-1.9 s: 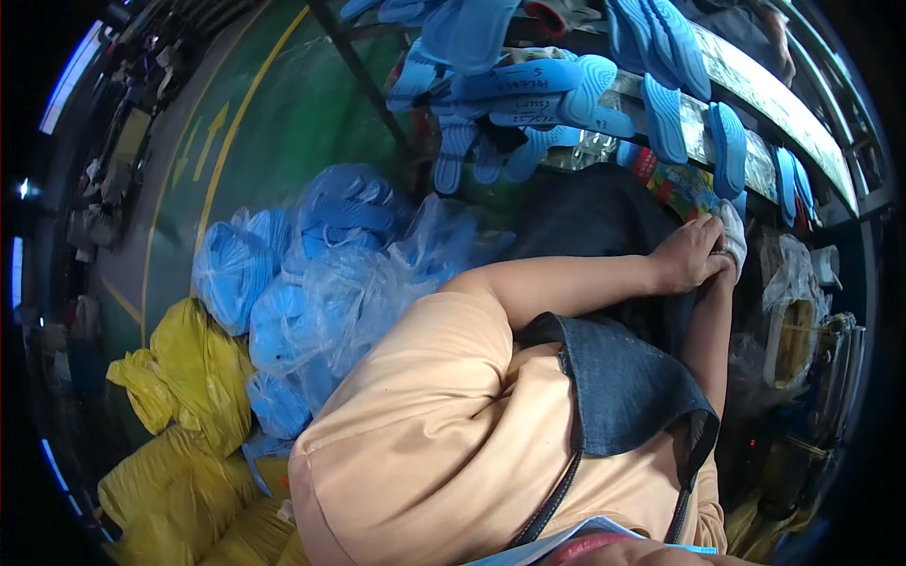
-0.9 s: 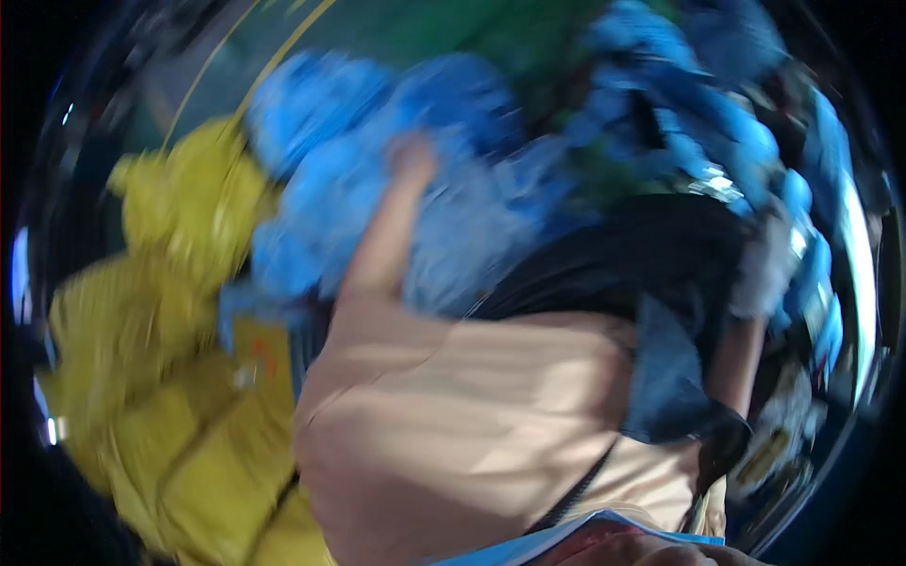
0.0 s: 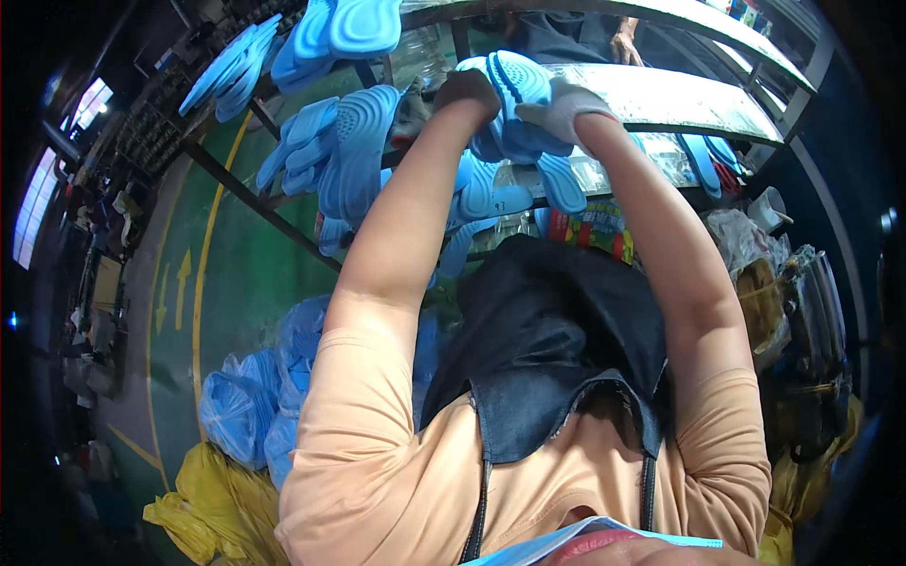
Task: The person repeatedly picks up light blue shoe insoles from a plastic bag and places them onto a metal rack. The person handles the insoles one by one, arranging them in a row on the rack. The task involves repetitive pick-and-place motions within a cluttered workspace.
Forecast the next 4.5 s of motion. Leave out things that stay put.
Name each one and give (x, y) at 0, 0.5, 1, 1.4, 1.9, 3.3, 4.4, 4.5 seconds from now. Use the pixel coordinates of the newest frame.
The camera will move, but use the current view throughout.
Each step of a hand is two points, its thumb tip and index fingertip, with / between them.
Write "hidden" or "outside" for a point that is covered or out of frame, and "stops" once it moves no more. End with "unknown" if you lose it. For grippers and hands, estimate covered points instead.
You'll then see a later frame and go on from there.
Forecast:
light blue insole: (507, 113) (512, 109) (481, 97) (574, 114) (586, 92) (836, 307) (716, 106) (716, 106)
light blue insole: (532, 99) (546, 104) (633, 111) (633, 111) (633, 111) (641, 108) (641, 92) (643, 96)
light blue insole: (488, 110) (490, 108) (530, 94) stops
light blue insole: (478, 120) (475, 121) (480, 111) (486, 101) stops
left hand: (486, 91)/(469, 86) (488, 95)/(459, 80) (466, 57)/(471, 51) (568, 74)/(535, 51) (594, 68)/(591, 75) (720, 158)/(708, 132) (640, 116)/(636, 87) (644, 120)/(645, 93)
right hand: (526, 110)/(555, 97) (534, 106)/(562, 96) (649, 94)/(670, 92) (699, 169)/(703, 145) (778, 276)/(784, 235) (845, 307)/(841, 298) (736, 123)/(746, 106) (742, 128)/(749, 110)

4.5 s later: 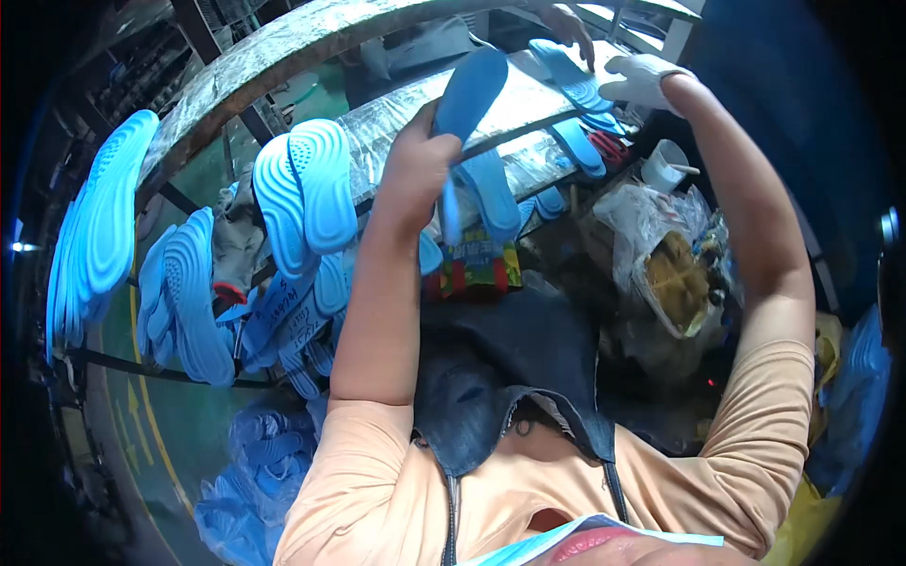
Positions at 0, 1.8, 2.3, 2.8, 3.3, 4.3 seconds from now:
light blue insole: (462, 113) (697, 113) (577, 96) (555, 83) (513, 84) (513, 84)
light blue insole: (323, 184) (323, 184) (323, 184) (323, 184) (309, 191) (356, 176)
left hand: (465, 149)/(465, 106) (571, 296)/(579, 293) (576, 301)/(583, 296) (573, 307)/(581, 299) (576, 306)/(583, 299) (577, 319)/(583, 346)
right hand: (607, 92)/(612, 66) (720, 90)/(707, 88) (568, 62)/(577, 71) (544, 92)/(561, 56) (372, 235)/(323, 198) (445, 308)/(424, 284)

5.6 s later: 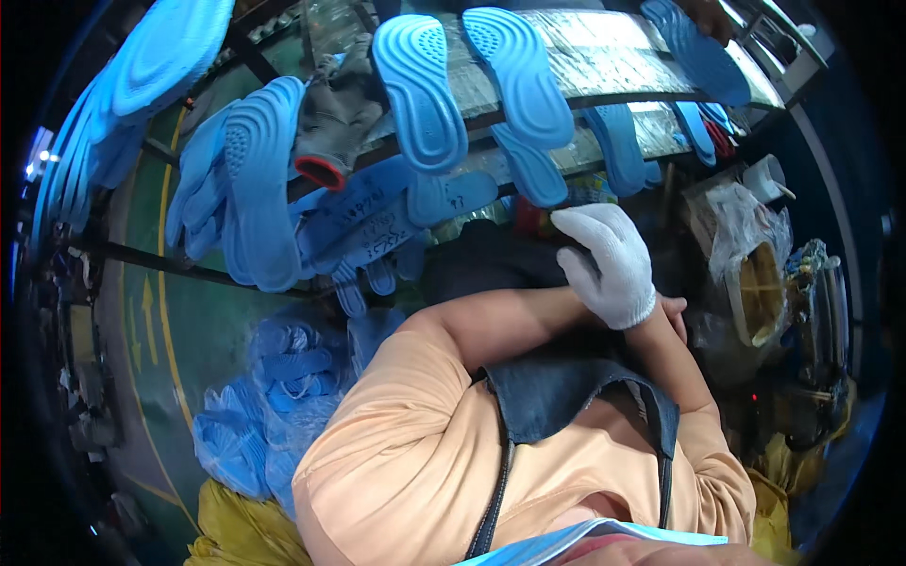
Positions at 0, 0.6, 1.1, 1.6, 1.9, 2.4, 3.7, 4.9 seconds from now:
light blue insole: (520, 76) (520, 76) (520, 76) (520, 76) (520, 76) (521, 80) (495, 70) (495, 70)
light blue insole: (532, 167) (532, 167) (532, 167) (532, 167) (532, 167) (532, 167) (532, 167) (494, 136)
left hand: (684, 308)/(673, 339) (683, 303)/(672, 342) (681, 297)/(667, 335) (676, 292)/(667, 327) (673, 277)/(677, 311) (659, 270)/(670, 266) (641, 253)/(648, 244) (541, 138)/(506, 108)
right hand: (568, 255)/(563, 219) (571, 250)/(567, 216) (568, 250)/(568, 214) (562, 250)/(559, 216) (593, 178)/(576, 166) (560, 127)/(546, 134) (674, 206)/(635, 195) (635, 197)/(618, 189)

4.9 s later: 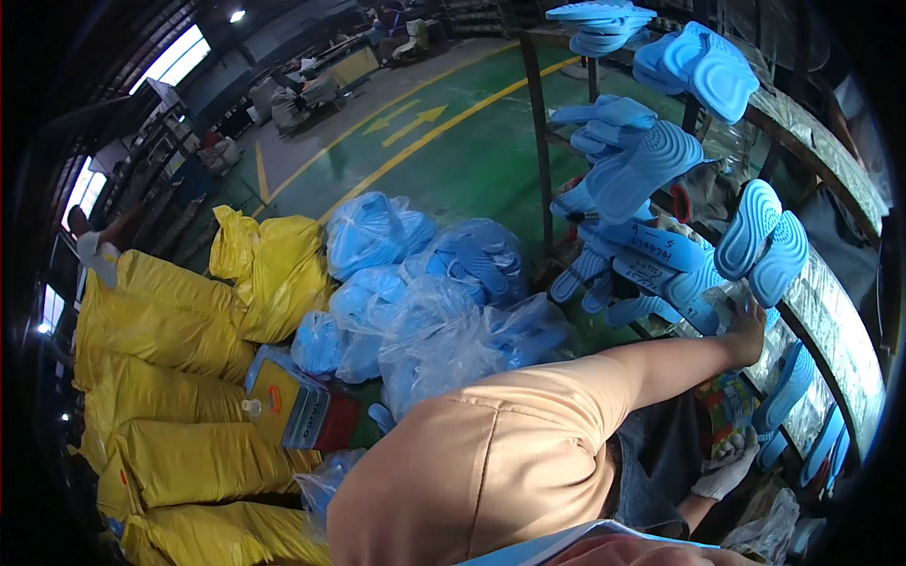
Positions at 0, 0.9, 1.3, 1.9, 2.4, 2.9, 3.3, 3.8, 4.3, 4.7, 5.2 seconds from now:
light blue insole: (736, 308) outside hidden hidden hidden hidden hidden hidden hidden hidden hidden
light blue insole: (786, 386) (786, 386) (786, 386) (796, 377) (781, 396) (777, 405) (777, 394) outside hidden hidden hidden
light blue insole: hidden (757, 341) (757, 341) (757, 341) (757, 341) (757, 341) (757, 341) (757, 341) (757, 341) (752, 318) (748, 323)

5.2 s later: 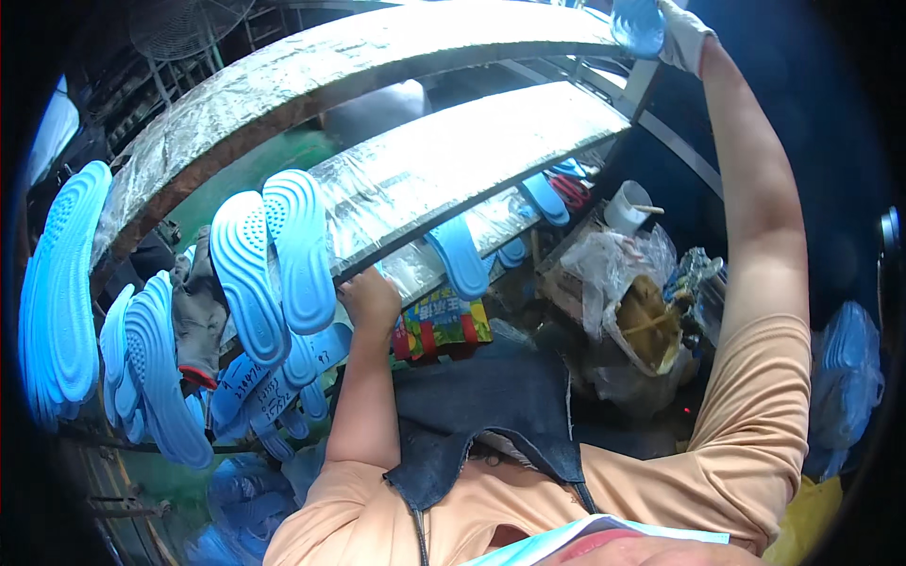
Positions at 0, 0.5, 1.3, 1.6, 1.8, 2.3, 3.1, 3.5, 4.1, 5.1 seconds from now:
light blue insole: (637, 25) (617, 34) hidden hidden hidden hidden hidden hidden hidden hidden
light blue insole: (364, 277) (456, 312) (657, 379) (684, 339) (700, 319) (734, 239) (618, 33) (614, 29) hidden hidden
light blue insole: (457, 256) (457, 256) (457, 256) (457, 256) (457, 256) (453, 235) (468, 244) (459, 248) (704, 390) (735, 144)
left hand: (387, 282)/(359, 259) (389, 279)/(363, 265) (665, 360)/(685, 356) (664, 324)/(672, 344) (577, 296)/(564, 281) (488, 252)/(444, 227) (491, 259)/(449, 232) (460, 257)/(438, 227) (678, 361)/(701, 357) (395, 273)/(368, 248)
right hand: (654, 5)/(642, 16) (615, 30)/(627, 23) (783, 229)/(781, 198) (761, 264)/(755, 255) (741, 281)/(729, 273) (749, 221)/(740, 216) (619, 27)/(616, 16) (634, 68)/(630, 28) (776, 270)/(778, 227) (760, 143)/(746, 137)

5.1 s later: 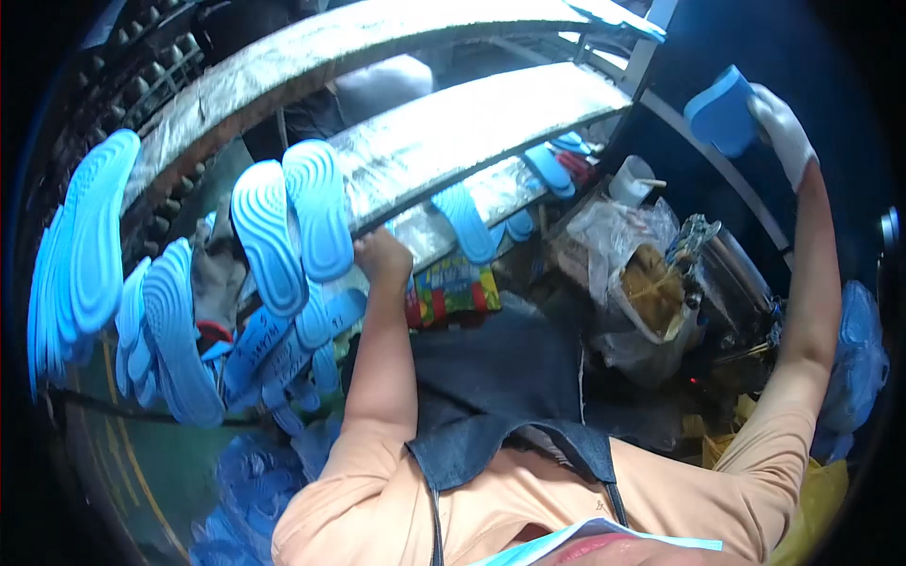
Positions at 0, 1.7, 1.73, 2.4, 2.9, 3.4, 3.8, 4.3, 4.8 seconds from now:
light blue insole: hidden (693, 347) (699, 340) (721, 272) (639, 7) (503, 5) (484, 3) stops
light blue insole: (464, 222) (464, 222) (464, 222) (456, 202) (458, 210) (460, 212) (464, 224) (635, 323) (702, 324)
left hand: (405, 244)/(378, 222) (682, 317)/(700, 332) (687, 315)/(703, 332) (497, 219)/(458, 199) (494, 228)/(462, 202) (494, 230)/(462, 203) (469, 230)/(458, 206) (590, 306)/(627, 268) (663, 297)/(672, 313)
right hand: (750, 113)/(737, 109) (792, 220)/(783, 196) (791, 225)/(783, 202) (733, 249)/(727, 244) outside outside (523, 32)/outside (714, 119)/(707, 85) (751, 225)/(749, 213)

